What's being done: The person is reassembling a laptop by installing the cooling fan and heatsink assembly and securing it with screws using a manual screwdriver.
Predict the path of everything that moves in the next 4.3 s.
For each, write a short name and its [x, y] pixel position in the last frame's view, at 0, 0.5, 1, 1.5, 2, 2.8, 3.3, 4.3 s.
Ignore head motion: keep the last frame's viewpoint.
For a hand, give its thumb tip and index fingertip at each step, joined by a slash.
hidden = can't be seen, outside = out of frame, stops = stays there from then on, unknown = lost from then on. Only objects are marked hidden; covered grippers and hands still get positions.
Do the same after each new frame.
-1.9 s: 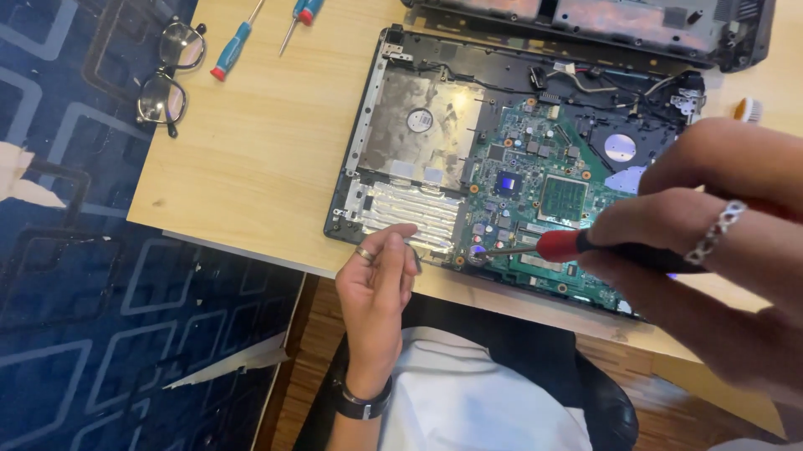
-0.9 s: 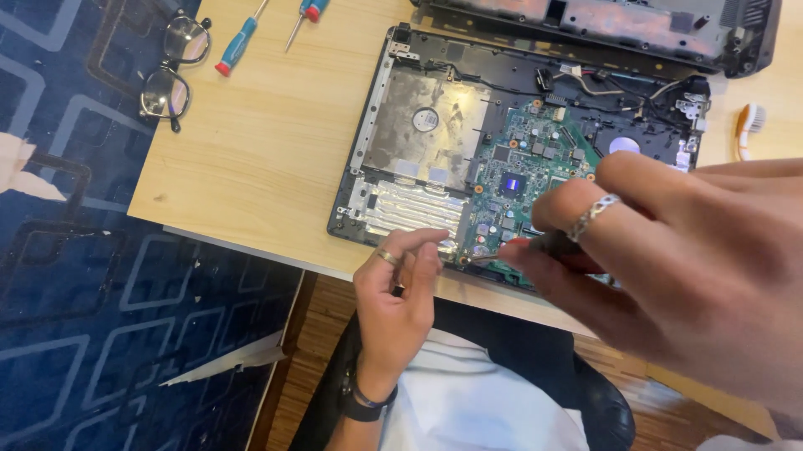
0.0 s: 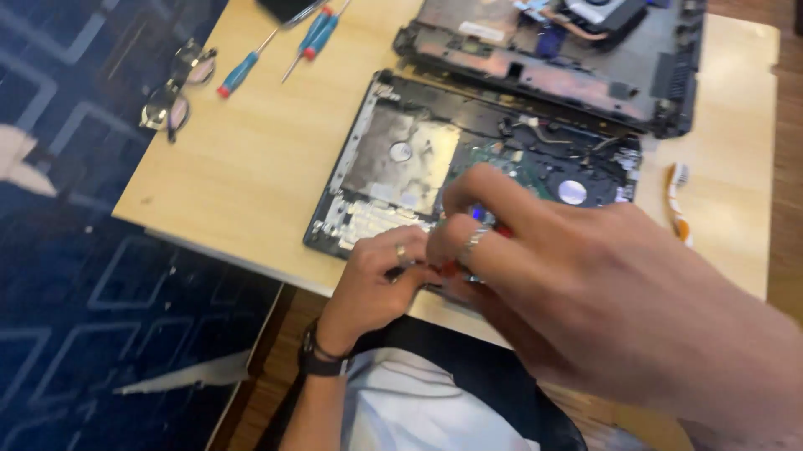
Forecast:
red and black screwdriver: [454, 261] [466, 240] [453, 248] [463, 244] [450, 248] [417, 257] [447, 270] [469, 202]
left hand: [437, 258]/[439, 266] [447, 256]/[446, 266] [434, 251]/[443, 263] [454, 256]/[455, 256] [442, 252]/[450, 259] [405, 259]/[419, 270] [436, 268]/[436, 283] [435, 247]/[454, 261]
right hand: [459, 278]/[470, 256] [448, 260]/[477, 202] [431, 283]/[464, 225] [459, 243]/[498, 223] [432, 268]/[425, 208] [407, 280]/[403, 266] [449, 294]/[395, 275] [447, 236]/[480, 179]

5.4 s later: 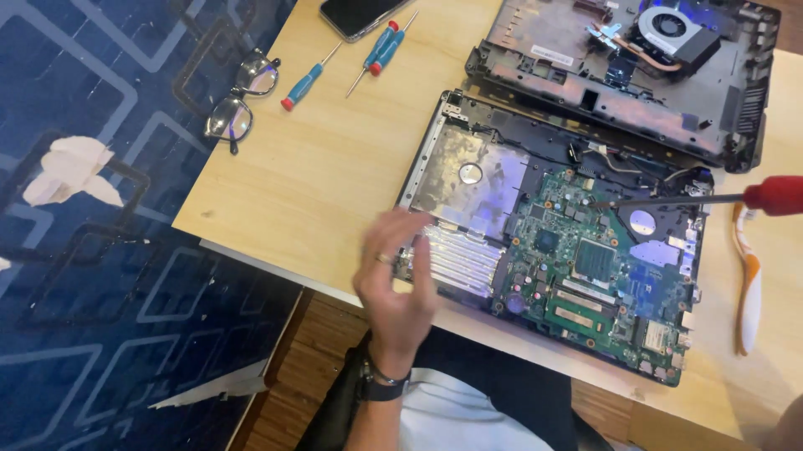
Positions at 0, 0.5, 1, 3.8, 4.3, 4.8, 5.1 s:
red and black screwdriver: hidden hidden [722, 104] hidden [706, 159] [749, 146] [686, 122]
left hand: [434, 240]/[430, 218] [450, 232]/[447, 218] [418, 220]/[423, 209] [529, 209]/[554, 208] [495, 181]/[514, 180] [494, 97]/[488, 132] [530, 60]/[518, 72]

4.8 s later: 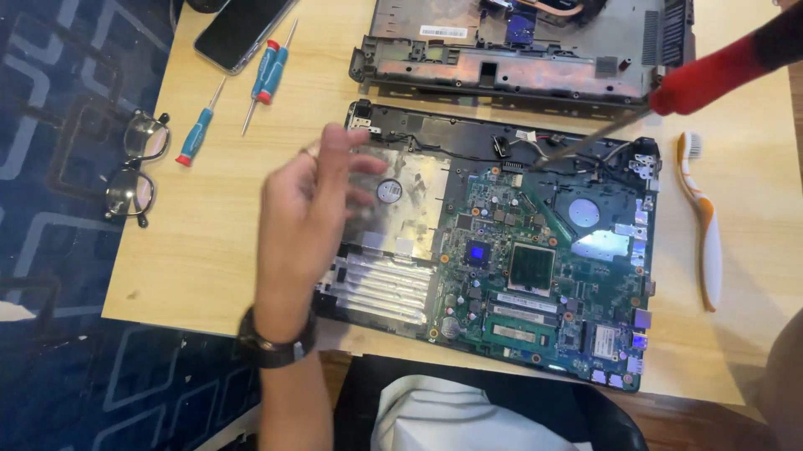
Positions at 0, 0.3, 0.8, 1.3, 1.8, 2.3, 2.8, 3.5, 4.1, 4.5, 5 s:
red and black screwdriver: [709, 78] [600, 91] [543, 149] [538, 150] [553, 124] [558, 180] [508, 162] [528, 128] [517, 192] [528, 151] [490, 158]
left hand: [340, 135]/[376, 154] [398, 64]/[399, 74] [383, 89]/[374, 124] [388, 92]/[375, 130] [460, 176]/[455, 146] [484, 203]/[496, 204] [479, 199]/[496, 196] [498, 190]/[506, 186] [475, 205]/[491, 210] [488, 187]/[499, 192] [473, 203]/[469, 217]
right hand: outside/[736, 18] [590, 46]/[636, 47] [523, 142]/[569, 128] [501, 138]/[548, 124] [494, 129]/[566, 96] [520, 210]/[489, 147] [503, 162]/[478, 130] [481, 115]/[511, 82] [554, 191]/[481, 174] [500, 166]/[491, 101] [454, 192]/[560, 137]

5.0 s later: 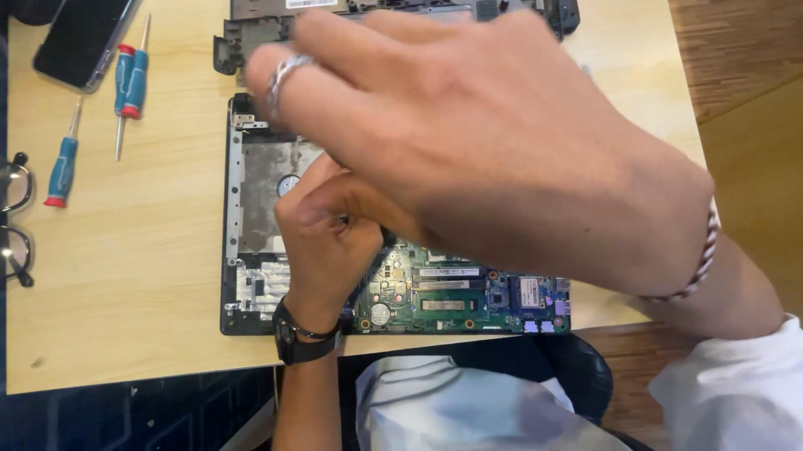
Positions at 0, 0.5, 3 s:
red and black screwdriver: [292, 156] [273, 167] hidden
left hand: [353, 192]/[348, 208] [378, 197]/[347, 224] [376, 179]/[342, 124]
right hand: [290, 194]/[365, 116] [184, 250]/[254, 174] unknown

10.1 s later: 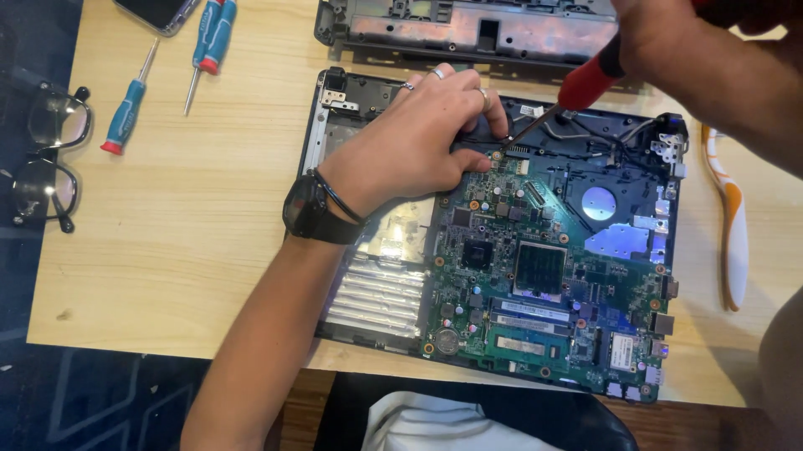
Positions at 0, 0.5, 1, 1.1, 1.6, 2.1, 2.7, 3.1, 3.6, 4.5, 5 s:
red and black screwdriver: hidden hidden hidden [596, 47] [591, 44] [612, 55] [606, 63] [594, 61] [588, 75] [572, 51] [580, 47]
left hand: [492, 168]/[499, 142] [494, 168]/[495, 145] [496, 164]/[495, 143] [503, 163]/[502, 138] [529, 140]/[530, 125] [540, 138]/[549, 116] [540, 129]/[550, 125] [535, 129]/[548, 127] [537, 134]/[559, 123] [532, 136]/[552, 133] [534, 132]/[541, 130]

